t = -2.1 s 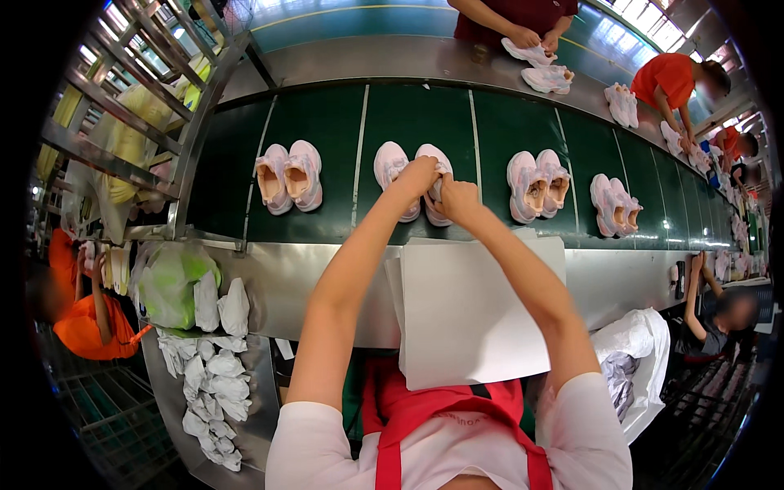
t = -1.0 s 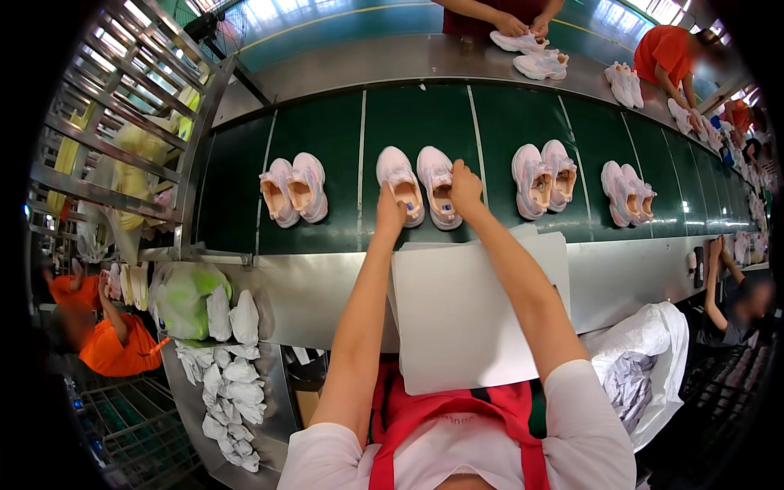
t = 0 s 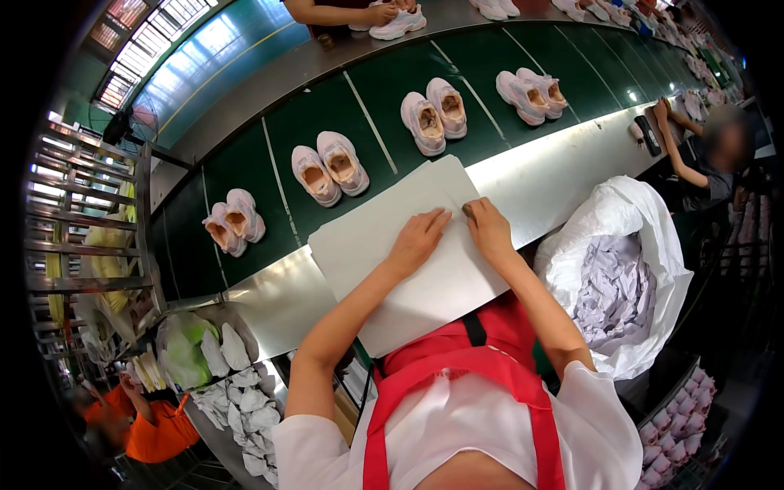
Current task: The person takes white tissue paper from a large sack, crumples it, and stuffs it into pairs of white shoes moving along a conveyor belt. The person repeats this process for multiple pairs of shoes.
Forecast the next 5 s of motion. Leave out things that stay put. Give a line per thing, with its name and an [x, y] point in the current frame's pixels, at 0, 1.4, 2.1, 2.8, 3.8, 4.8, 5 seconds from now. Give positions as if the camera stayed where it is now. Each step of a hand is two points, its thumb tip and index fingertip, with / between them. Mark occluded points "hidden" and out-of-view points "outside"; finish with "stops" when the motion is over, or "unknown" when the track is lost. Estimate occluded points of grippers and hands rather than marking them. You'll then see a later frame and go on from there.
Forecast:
white paper sheet: [410, 267] [491, 307] [443, 322] [433, 306] [450, 295] [374, 264] [363, 257]
crumpled lavender-white tissue: hidden [628, 283] [481, 258] [458, 241] hidden hidden hidden
brass paperweight: [469, 211] [473, 229] stops
left hand: [440, 236]/[444, 228] [482, 270]/[485, 270] [434, 275]/[433, 275] [405, 250]/[405, 249] [370, 277]/[413, 262] [382, 248]/[369, 236] [352, 218]/[368, 228]
right hand: [467, 224]/[467, 210] [639, 276]/[641, 272] [501, 259]/[499, 235] [500, 227]/[494, 210] [449, 307]/[439, 292] [376, 298]/[381, 241] [363, 286]/[364, 240]

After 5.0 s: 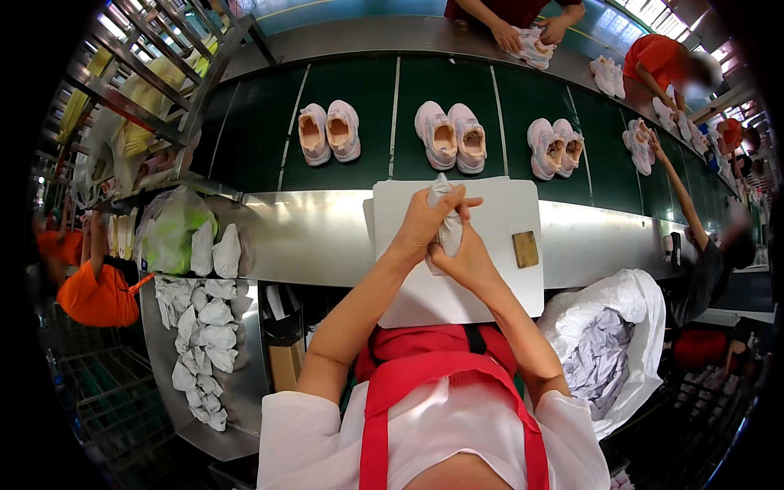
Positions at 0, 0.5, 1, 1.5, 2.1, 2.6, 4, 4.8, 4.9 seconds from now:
white paper sheet: [446, 223] [467, 161] [441, 143] [445, 144] hidden hidden hidden hidden hidden
white paper sheet: [478, 245] [478, 245] [478, 245] [478, 245] [478, 245] [481, 226] [583, 343] [629, 373] [670, 378]
crumpled lavender-white tissue: hidden hidden hidden hidden hidden hidden [593, 320] [619, 316] [577, 306]
brass paperweight: [526, 249] [526, 249] [526, 249] [526, 249] [519, 242] [514, 235] [547, 262] stops
left hand: [460, 183]/[462, 200] [443, 128]/[435, 116] [442, 128]/[441, 124] [439, 142]/[444, 122] [442, 142]/[438, 124] [476, 243]/[485, 235] [524, 282]/[513, 275] [555, 318]/[554, 308] [572, 315]/[574, 308]
right hand: [427, 249]/[444, 209] [468, 184]/[481, 166] [441, 152]/[450, 143] [449, 143]/[453, 129] [472, 161]/[484, 139] [504, 238]/[513, 232] [588, 316]/[588, 321] [623, 331]/[625, 316] [593, 310]/[588, 293]

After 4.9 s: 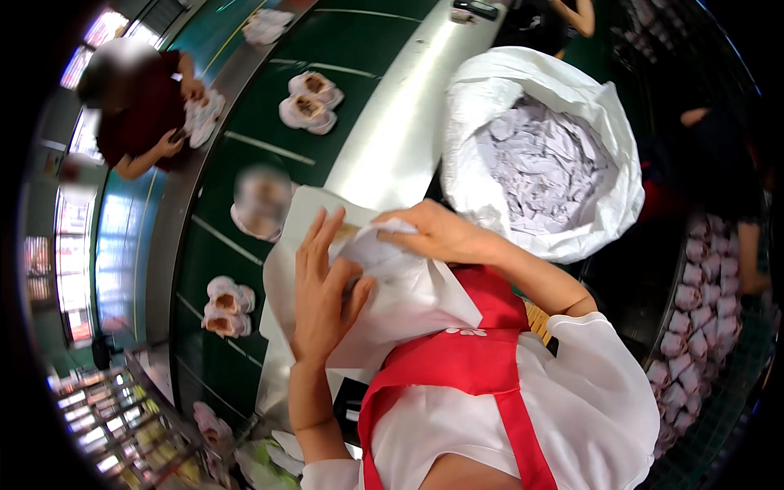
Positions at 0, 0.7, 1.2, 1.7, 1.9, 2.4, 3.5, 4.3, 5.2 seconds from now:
white paper sheet: [386, 300] [327, 362] [341, 315] [334, 374] [313, 372] [282, 346] [248, 271] [250, 264] hidden
white paper sheet: [326, 244] [326, 244] [326, 244] [326, 244] [326, 244] [326, 244] [326, 244] [326, 244] [343, 294]
left hand: [366, 276]/[351, 278] [270, 322]/[258, 292] [366, 341]/[325, 312] [302, 336]/[314, 311] [306, 349]/[300, 327] [281, 342]/[271, 334] [231, 271]/[220, 268] [244, 264]/[235, 255] [344, 258]/[340, 256]
right hand: [391, 228]/[377, 220] [333, 363]/[283, 289] [305, 316]/[301, 298] [360, 397]/[344, 410] [336, 390]/[309, 389] [305, 357]/[269, 330] [263, 273]/[256, 258] [254, 261]/[245, 251] [354, 235]/[349, 212]

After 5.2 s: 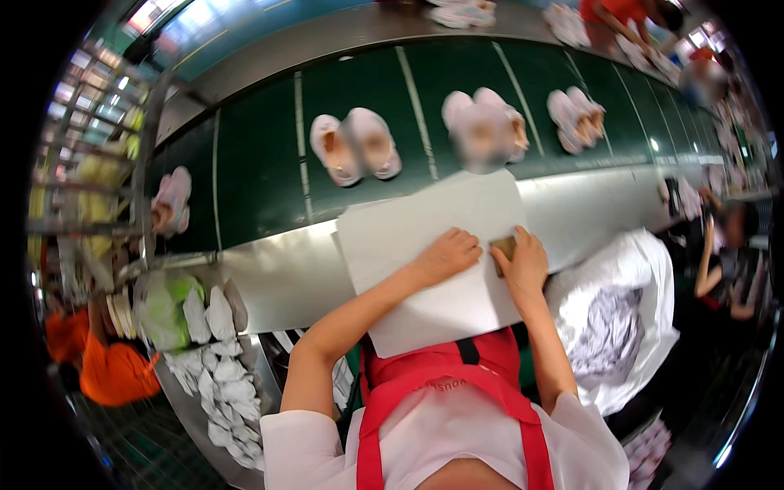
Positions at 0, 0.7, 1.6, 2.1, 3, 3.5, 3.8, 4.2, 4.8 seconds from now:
white paper sheet: [429, 269] [521, 328] [543, 324] [602, 379] outside outside outside outside [203, 466]
crumpled lavender-white tissue: hidden hidden [609, 303] [558, 271] hidden hidden hidden hidden hidden
brass paperweight: [502, 251] [509, 236] [510, 250] stops
left hand: [473, 255]/[475, 251] [457, 256]/[461, 257] [470, 269]/[473, 269] [513, 308]/[523, 312] [444, 264]/[430, 217] [467, 319]/[441, 242] [394, 239]/[449, 255] [421, 261]/[445, 244] [416, 214]/[393, 202]
right hand: [497, 249]/[515, 232] [500, 238]/[511, 230] [607, 314]/[606, 309] [576, 291]/[570, 265] [428, 329]/[434, 251] [475, 281]/[480, 244] [453, 348]/[445, 349] [445, 302]/[459, 255] [403, 284]/[402, 250]

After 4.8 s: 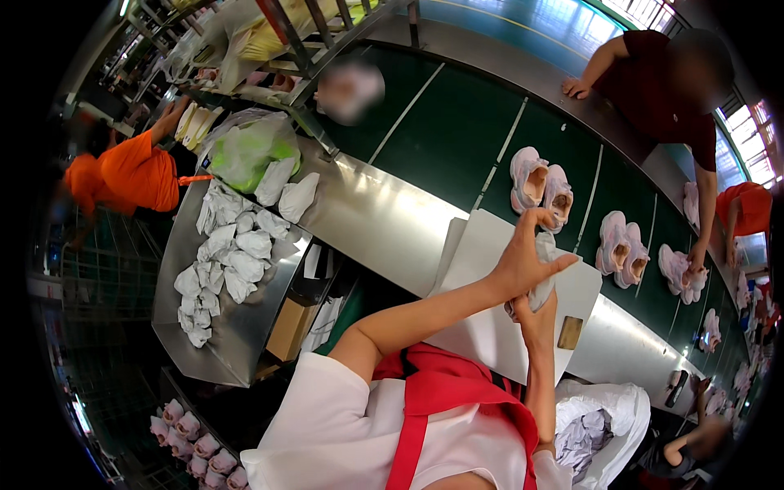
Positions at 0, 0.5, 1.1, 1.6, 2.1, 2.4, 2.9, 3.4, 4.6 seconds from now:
white paper sheet: [541, 269] [535, 220] hidden hidden hidden hidden hidden hidden hidden
white paper sheet: [496, 306] [496, 306] [496, 306] [496, 306] [496, 306] [556, 311] [533, 348] [518, 360] [531, 369]
brass paperweight: [570, 332] [570, 332] [570, 332] [570, 332] [569, 329] [568, 328] [573, 316] [580, 335] [580, 335]
left hand: [566, 251]/[554, 231] [534, 176]/[533, 185] [545, 181]/[546, 178] [539, 193]/[547, 180] [561, 205]/[567, 191] [547, 316]/[555, 314] [545, 300]/[548, 304] [532, 315]/[527, 315] [549, 328]/[547, 329]
right hand: [513, 292]/[524, 269] [527, 243]/[541, 244] [529, 197]/[532, 195] [544, 195]/[557, 181] [576, 276]/[594, 263] [561, 327]/[577, 325] [555, 313]/[563, 313] [595, 408]/[595, 407] [565, 403]/[564, 417]

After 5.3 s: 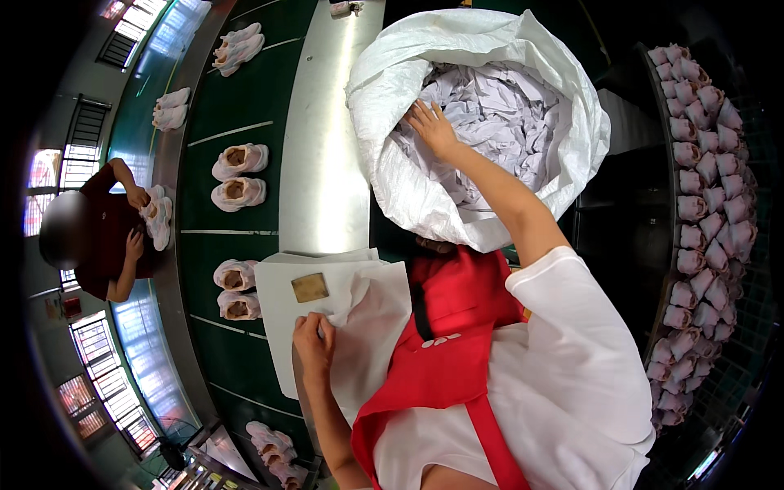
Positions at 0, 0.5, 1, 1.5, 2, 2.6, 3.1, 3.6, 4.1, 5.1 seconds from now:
white paper sheet: [365, 328] [369, 325] [370, 322] [370, 326] [371, 332] [381, 332] [335, 369] [345, 377] [304, 332] [303, 360]
crumpled lavender-white tissue: [423, 129] [448, 141] [497, 132] [470, 153] [445, 127] [330, 240] [266, 365] hidden hidden hidden
left hand: [321, 320]/[322, 322] [325, 318]/[325, 319] [322, 315]/[323, 317] [319, 315]/[321, 318] [319, 322]/[321, 324] [330, 350]/[324, 358] [263, 393]/[265, 397] [257, 425]/[236, 406] [297, 411]/[281, 385] [282, 395]/[275, 393]
right hand: [426, 129]/[413, 117] [475, 143]/[476, 138] [528, 150]/[541, 150] [475, 145]/[477, 133] [467, 123]/[457, 119] [327, 224]/[326, 203] [250, 383]/[214, 354] [315, 416]/[287, 395] [299, 406]/[279, 407] [315, 402]/[267, 380]

